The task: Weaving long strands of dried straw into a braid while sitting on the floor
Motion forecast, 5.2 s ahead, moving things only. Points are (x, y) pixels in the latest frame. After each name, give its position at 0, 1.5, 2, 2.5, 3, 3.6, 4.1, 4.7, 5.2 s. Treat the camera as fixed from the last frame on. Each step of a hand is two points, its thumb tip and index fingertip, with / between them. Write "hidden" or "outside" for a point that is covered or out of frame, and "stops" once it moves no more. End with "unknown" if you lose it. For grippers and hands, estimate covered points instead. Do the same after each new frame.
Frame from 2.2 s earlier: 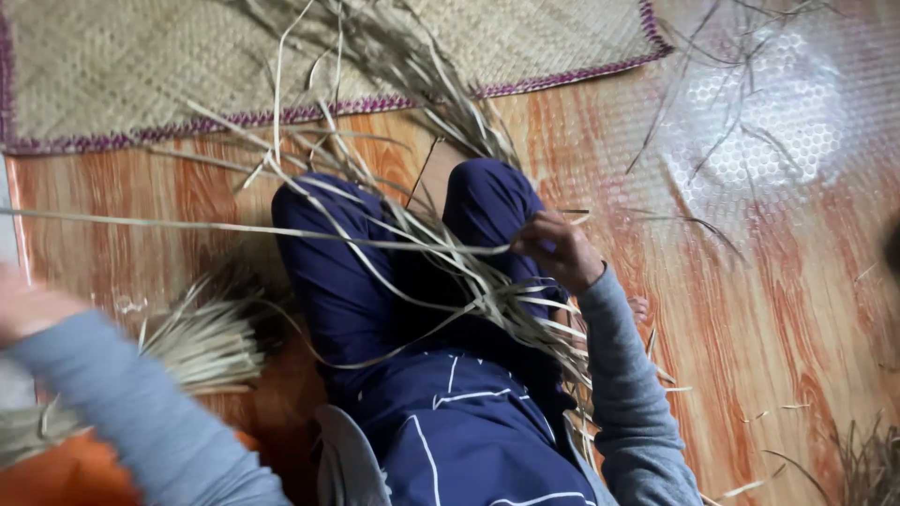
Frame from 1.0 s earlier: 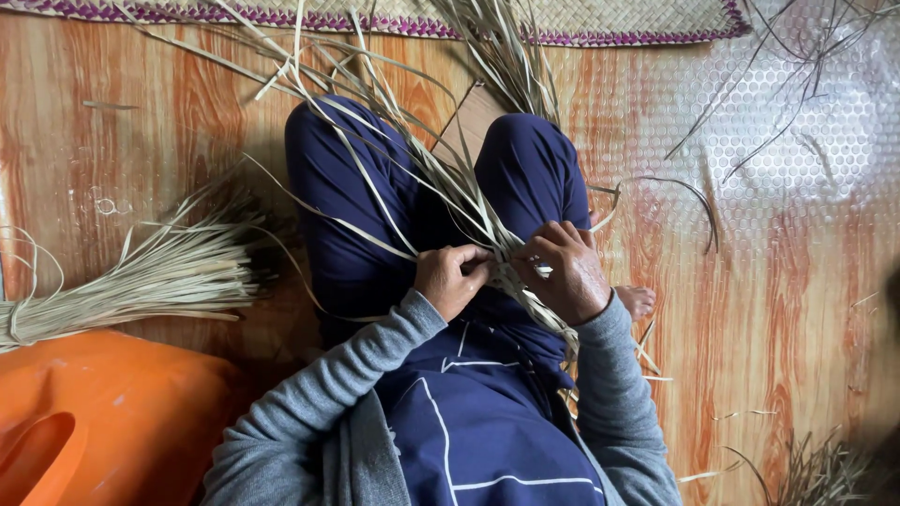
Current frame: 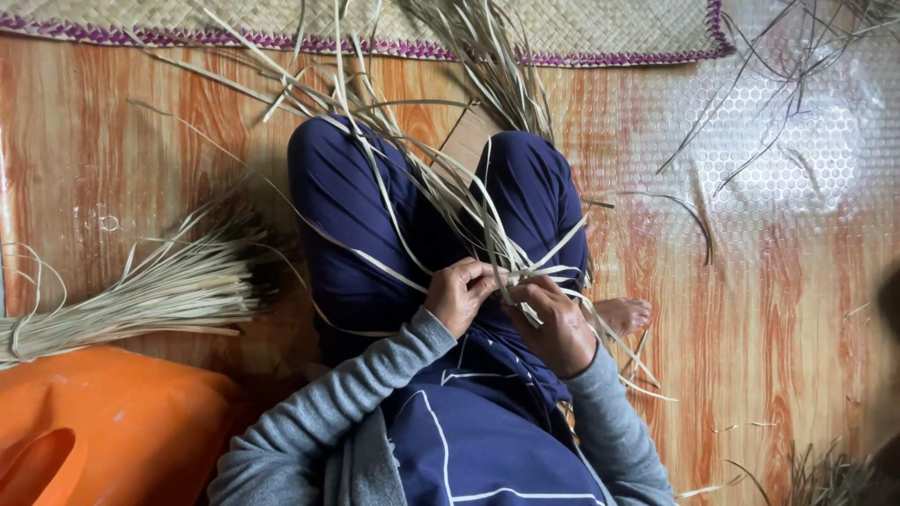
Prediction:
partly woven straw braid with loose strands: (509, 278) (512, 280) (518, 276) (517, 273) (518, 281) (517, 275) (520, 279) (518, 255) (520, 252)
left hand: (504, 275)/(502, 275) (508, 278)/(504, 282) (509, 269)/(500, 276) (515, 267)/(502, 270) (377, 55)/(368, 68) (516, 285)/(498, 263) (517, 274)/(493, 289) (521, 254)/(499, 271) (520, 266)/(507, 272)
right hand: (505, 311)/(510, 304) (524, 297)/(540, 297) (619, 362)/(607, 327) (502, 316)/(503, 298) (511, 314)/(500, 301) (511, 314)/(500, 303) (506, 319)/(499, 308) (575, 341)/(579, 338) (535, 266)/(535, 258)

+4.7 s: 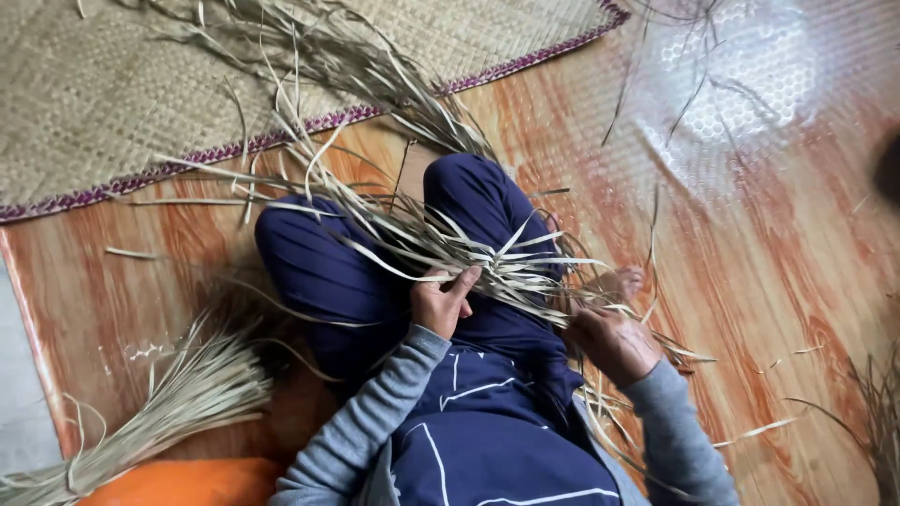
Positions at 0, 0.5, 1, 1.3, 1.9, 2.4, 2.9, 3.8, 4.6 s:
partly woven straw braid with loose strands: (485, 267) (480, 264) (479, 264) (487, 256) (482, 252) (478, 251) (497, 254) (461, 246) (502, 265)
left hand: (482, 265)/(468, 287) (487, 276)/(479, 286) (489, 267)/(477, 274) (494, 264)/(486, 260) (448, 290)/(447, 273) (475, 268)/(463, 266) (477, 265)/(467, 266) (491, 281)/(487, 277) (484, 271)/(490, 268)
right hand: (571, 329)/(574, 325) (496, 272)/(491, 266) (452, 317)/(455, 313) (434, 373)/(418, 364) (485, 273)/(487, 248) (484, 272)/(484, 252) (603, 266)/(617, 269) (467, 264)/(467, 252) (492, 310)/(489, 309)

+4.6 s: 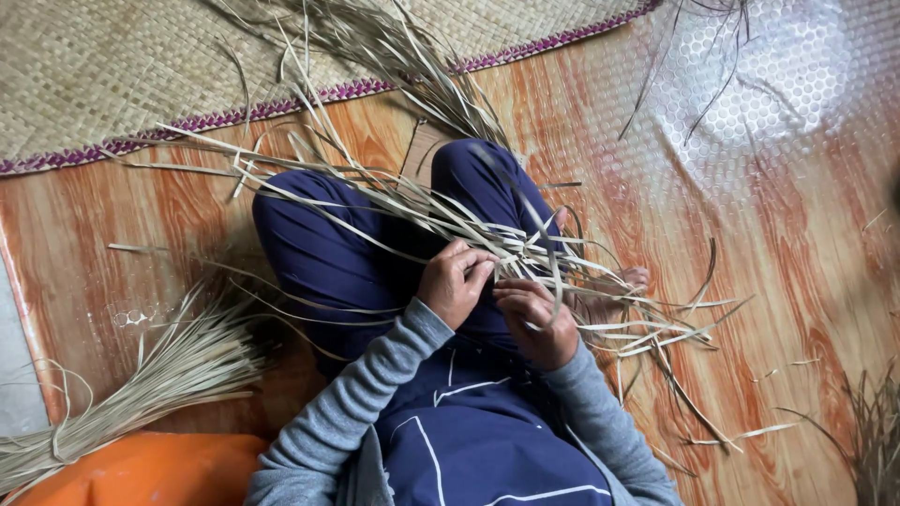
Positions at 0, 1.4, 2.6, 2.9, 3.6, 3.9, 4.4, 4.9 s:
left hand: (492, 263)/(497, 260) (498, 271)/(501, 267) (497, 275)/(498, 270) (504, 275)/(498, 278) (502, 275)/(499, 281) (503, 275)/(497, 280) (508, 281)/(496, 286) (489, 271)/(493, 266)
right hand: (499, 305)/(496, 304) (506, 271)/(506, 263) (509, 296)/(510, 290) (525, 321)/(532, 307) (505, 298)/(528, 296) (513, 289)/(519, 281) (513, 268)/(513, 262) (503, 299)/(513, 286)

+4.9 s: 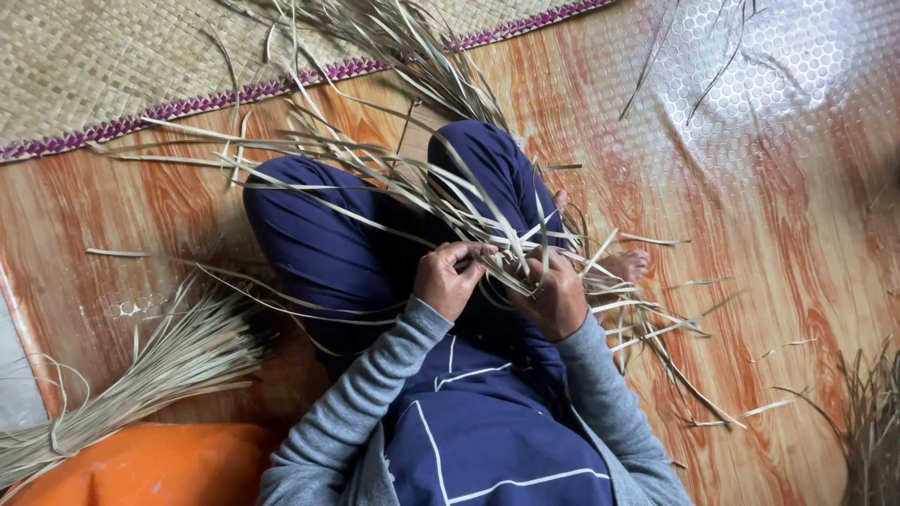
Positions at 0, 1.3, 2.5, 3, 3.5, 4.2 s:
partly woven straw braid with loose strands: (512, 256) (510, 254) (511, 247) (508, 244) (516, 248) (487, 262)
left hand: (490, 255)/(494, 250) (507, 254)/(499, 258) (505, 251)/(493, 257) (502, 258)/(492, 257) (507, 251)/(502, 232) (300, 21)/(307, 42)
right hand: (505, 284)/(515, 271) (514, 287)/(528, 275) (513, 263)/(541, 255) (476, 306)/(493, 248) (510, 275)/(513, 240) (505, 272)/(509, 234)

